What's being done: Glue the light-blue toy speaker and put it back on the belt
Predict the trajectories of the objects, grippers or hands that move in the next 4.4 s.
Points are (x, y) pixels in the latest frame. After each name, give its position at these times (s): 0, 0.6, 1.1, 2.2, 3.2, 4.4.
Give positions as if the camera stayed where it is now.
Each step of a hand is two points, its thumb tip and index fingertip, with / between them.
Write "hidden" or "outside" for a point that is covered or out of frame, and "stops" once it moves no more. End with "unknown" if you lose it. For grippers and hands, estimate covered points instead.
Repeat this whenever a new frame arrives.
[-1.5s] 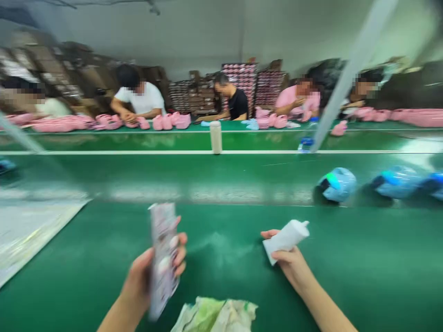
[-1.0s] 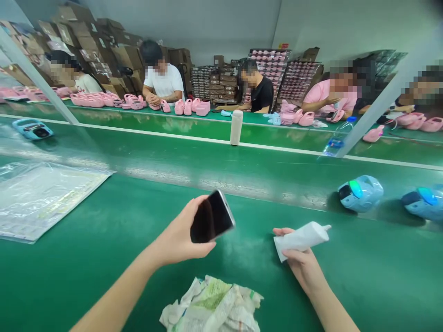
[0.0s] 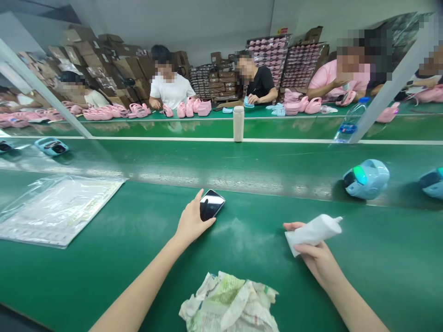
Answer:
black-screen smartphone: (210, 206) (205, 205) (193, 207) (167, 206) hidden hidden
white glue tube: (313, 233) (317, 234) (319, 234) (307, 227) (380, 269) outside
light-blue toy speaker: (366, 179) (366, 179) (366, 179) (366, 179) (366, 179) (295, 185)
left hand: (211, 217)/(202, 191) (220, 218)/(174, 200) (212, 219)/(146, 216) (178, 200)/(155, 183) (406, 241)/(395, 247) (282, 173)/(275, 176)

